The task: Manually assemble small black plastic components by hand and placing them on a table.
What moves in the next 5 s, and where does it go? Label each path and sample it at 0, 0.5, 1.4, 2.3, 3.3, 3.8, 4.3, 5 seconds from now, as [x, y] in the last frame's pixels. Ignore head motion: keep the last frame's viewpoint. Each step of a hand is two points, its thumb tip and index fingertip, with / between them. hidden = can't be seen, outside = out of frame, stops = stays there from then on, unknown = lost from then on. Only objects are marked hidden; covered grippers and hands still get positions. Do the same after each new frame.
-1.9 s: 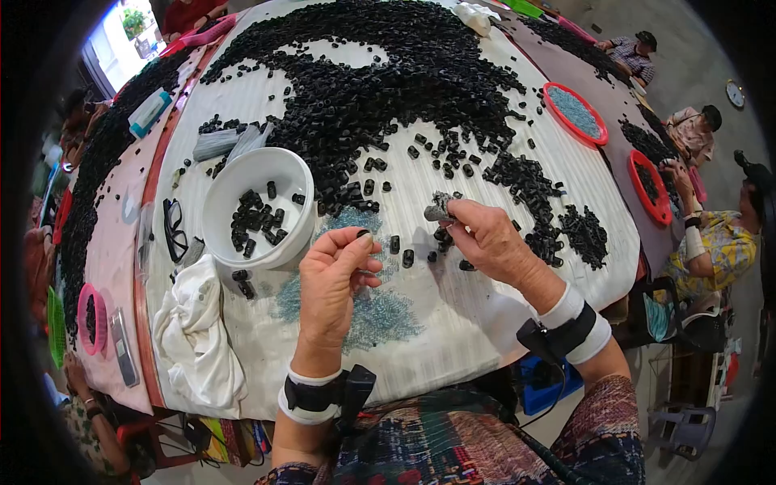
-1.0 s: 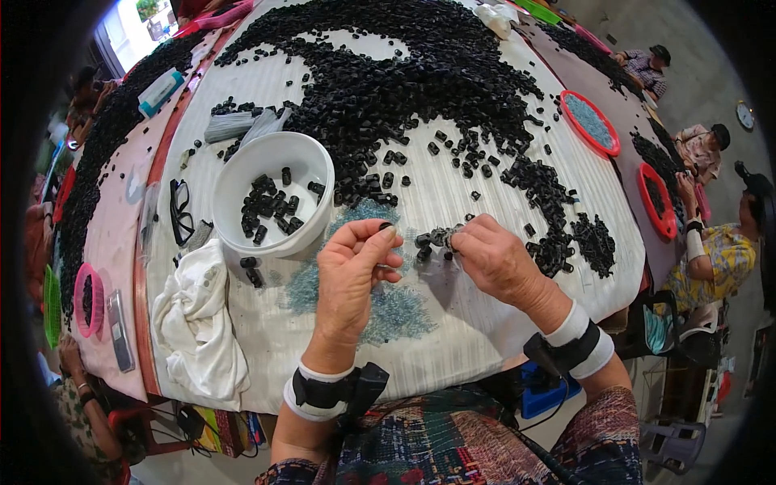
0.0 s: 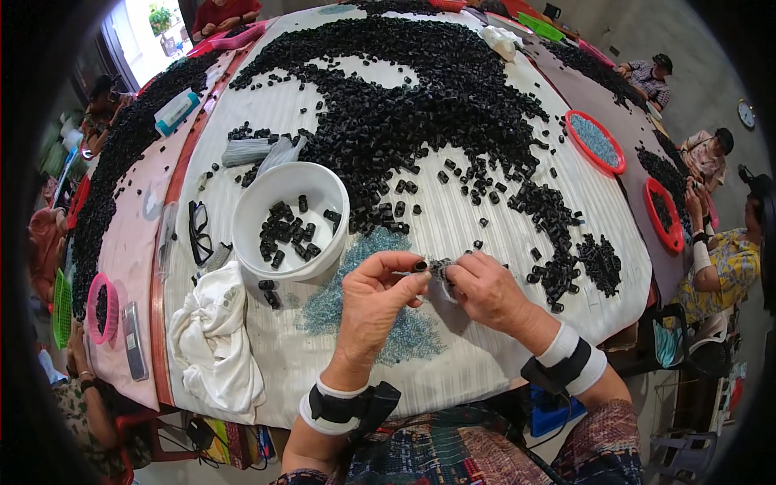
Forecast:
small black plastic cap: [420, 266] [403, 255] [384, 243] hidden [433, 273] [410, 253] [411, 256] [435, 274]
left hand: [422, 275]/[417, 260] [404, 263]/[403, 249] [384, 251]/[382, 236] [435, 285]/[424, 279] [429, 281]/[428, 267] [405, 262]/[405, 250] [408, 265]/[408, 252] [428, 284]/[428, 270]
right hand: [459, 290]/[449, 276] [504, 241]/[502, 229] [439, 265]/[433, 254] [450, 283]/[442, 265] [456, 273]/[452, 256] [482, 255]/[483, 245] [481, 291]/[477, 284] [469, 272]/[464, 242]

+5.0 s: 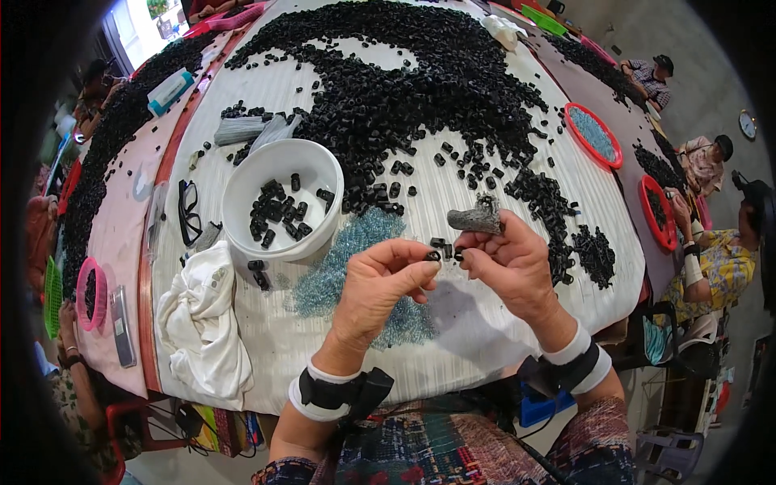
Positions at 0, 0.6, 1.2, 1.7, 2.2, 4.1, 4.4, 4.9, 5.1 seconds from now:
small black plastic cap: hidden hidden hidden hidden hidden [442, 236] [422, 261] [374, 217] [376, 216]
left hand: [426, 266]/[426, 252] [433, 264]/[432, 253] [428, 258]/[428, 250] [426, 258]/[427, 255] [429, 260]/[429, 260] [368, 222]/[387, 223] [419, 260]/[417, 258] [369, 225]/[371, 213] [367, 225]/[369, 212]
right hand: [468, 255]/[463, 225] [449, 249]/[451, 222] [442, 244]/[452, 234] [428, 281]/[447, 244] [429, 276]/[444, 258] [450, 246]/[447, 223] [441, 267]/[434, 252] [445, 247]/[443, 233] [429, 246]/[416, 225]

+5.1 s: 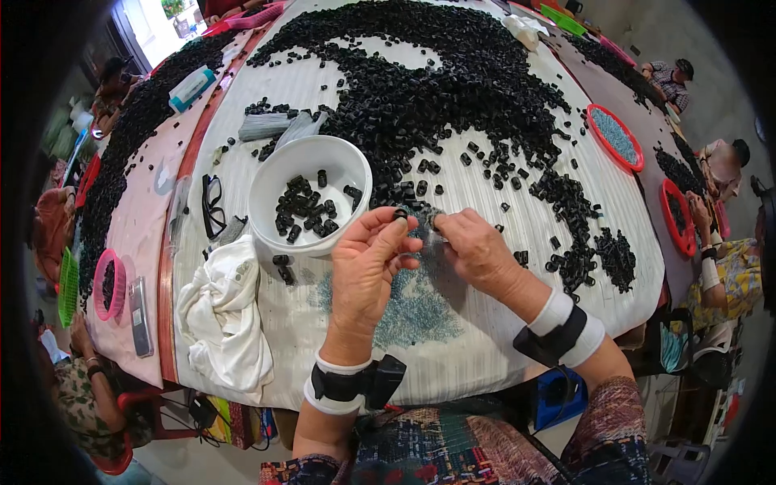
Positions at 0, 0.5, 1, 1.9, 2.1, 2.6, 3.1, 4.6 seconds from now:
small black plastic cap: [400, 215] [444, 244] [449, 251] [455, 256] [457, 256] [452, 250] [446, 245] [456, 254]
left hand: [392, 223]/[394, 211] [441, 252]/[439, 240] [450, 260]/[445, 247] [452, 263]/[451, 251] [457, 264]/[455, 251] [451, 263]/[451, 250] [443, 254]/[442, 244] [455, 262]/[453, 254]
right hand: [451, 246]/[440, 225] [476, 246]/[472, 226] [467, 250]/[470, 236] [472, 255]/[478, 242] [474, 251]/[479, 242] [482, 264]/[481, 253] [522, 203]/[518, 193] [478, 259]/[480, 251]

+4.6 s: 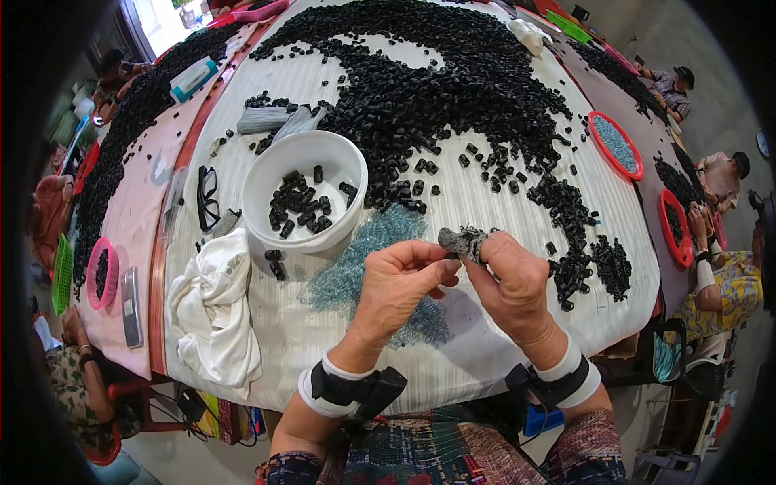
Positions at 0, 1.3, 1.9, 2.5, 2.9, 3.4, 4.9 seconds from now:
small black plastic cap: [451, 256] [453, 252] [454, 256] [452, 265] [455, 277] [460, 275] hidden
left hand: [450, 264]/[448, 256] [450, 260]/[451, 252] [447, 263]/[449, 259] [449, 270]/[447, 269] [453, 277]/[453, 279] [450, 264]/[458, 273] [322, 198]/[329, 196]
right hand: [473, 262]/[476, 254] [469, 256]/[474, 250] [462, 274]/[471, 254] [452, 280]/[467, 266] [455, 287]/[472, 281] [460, 280]/[479, 282] [528, 249]/[533, 239]

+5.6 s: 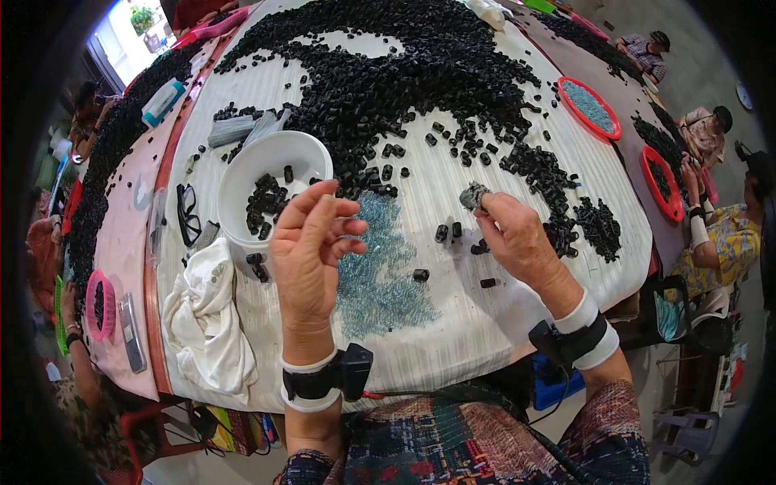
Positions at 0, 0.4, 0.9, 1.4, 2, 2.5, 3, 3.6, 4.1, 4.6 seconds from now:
small black plastic cap: hidden hidden hidden hidden [437, 225] [397, 225] [395, 222] [389, 214] [392, 218] [395, 219]
left hand: [315, 199]/[324, 181] [355, 207]/[360, 197] [372, 213]/[376, 204] [389, 222]/[393, 214] [401, 229]/[402, 221] [401, 229]/[399, 219] [389, 222]/[388, 217] [387, 220]/[385, 211] [389, 224]/[387, 216] [393, 226]/[390, 217]
right hand: [485, 219]/[484, 207] [441, 245]/[432, 230] [457, 256]/[443, 240] [473, 252]/[466, 229] [446, 235]/[436, 213] [470, 229]/[465, 207] [460, 261]/[450, 249] [438, 276]/[428, 267] [499, 235]/[496, 221] [472, 251]/[464, 239]

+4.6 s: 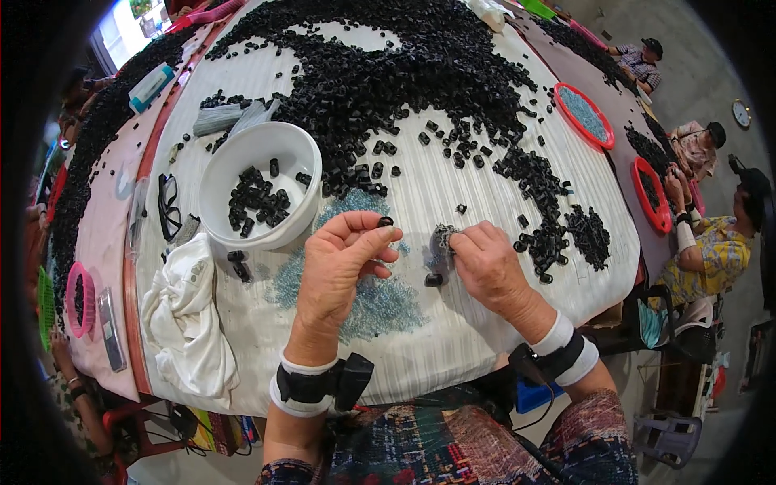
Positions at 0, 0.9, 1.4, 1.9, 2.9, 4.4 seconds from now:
small black plastic cap: [386, 222] [415, 247] [416, 243] [420, 242] [404, 229] [424, 246]
left hand: [383, 229]/[380, 219] [415, 253]/[412, 245] [412, 247]/[414, 238] [417, 252]/[416, 239] [404, 238]/[401, 229] [423, 255]/[422, 245]
right hand: [462, 256]/[455, 244] [434, 252]/[432, 235] [435, 242]/[439, 230] [437, 235]/[437, 222] [491, 218]/[489, 206] [447, 249]/[447, 242]

